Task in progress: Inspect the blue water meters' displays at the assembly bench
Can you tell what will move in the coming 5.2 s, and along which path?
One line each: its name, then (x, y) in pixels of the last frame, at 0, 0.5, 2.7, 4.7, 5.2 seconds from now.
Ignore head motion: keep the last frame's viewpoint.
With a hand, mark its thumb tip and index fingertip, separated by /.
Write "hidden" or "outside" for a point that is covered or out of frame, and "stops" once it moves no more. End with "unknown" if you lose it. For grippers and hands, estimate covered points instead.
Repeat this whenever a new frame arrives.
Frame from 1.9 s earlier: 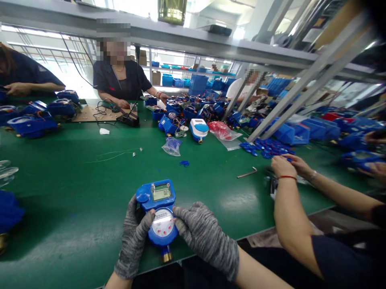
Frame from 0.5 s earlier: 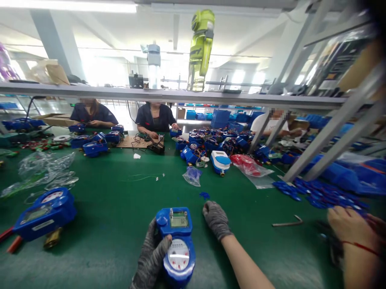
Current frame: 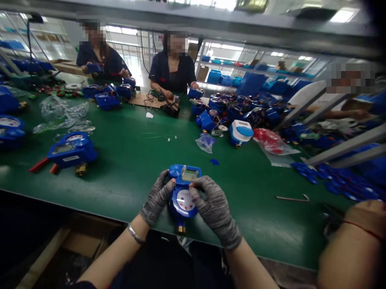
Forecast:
left hand: (176, 181)/(173, 171) (175, 181)/(174, 171) (178, 184)/(165, 169) unknown
right hand: (194, 189)/(192, 186) (176, 188)/(174, 186) (199, 190)/(199, 179) (301, 194)/(292, 192) (259, 175)/(259, 174)

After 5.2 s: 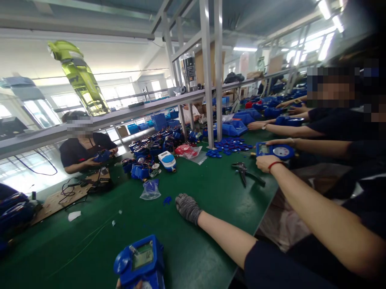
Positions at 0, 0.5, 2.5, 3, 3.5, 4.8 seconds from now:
blue water meter with LCD and white dial: hidden hidden hidden hidden (143, 283) (133, 279)
right hand: (194, 184)/(194, 182) (173, 205)/(173, 206) (166, 247)/(163, 246) (161, 252)/(160, 257) (160, 250)/(161, 259) (172, 200)/(173, 200)

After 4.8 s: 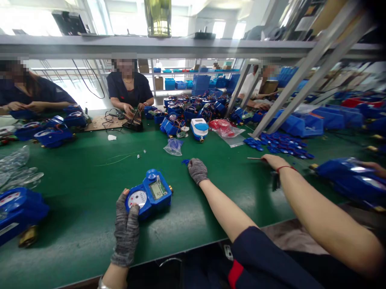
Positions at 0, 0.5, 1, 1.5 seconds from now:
left hand: (134, 202)/(128, 191) (133, 191)/(135, 184) stops
right hand: (191, 163)/(190, 163) (190, 164)/(190, 164) (189, 164)/(189, 166) (174, 189)/(174, 188)

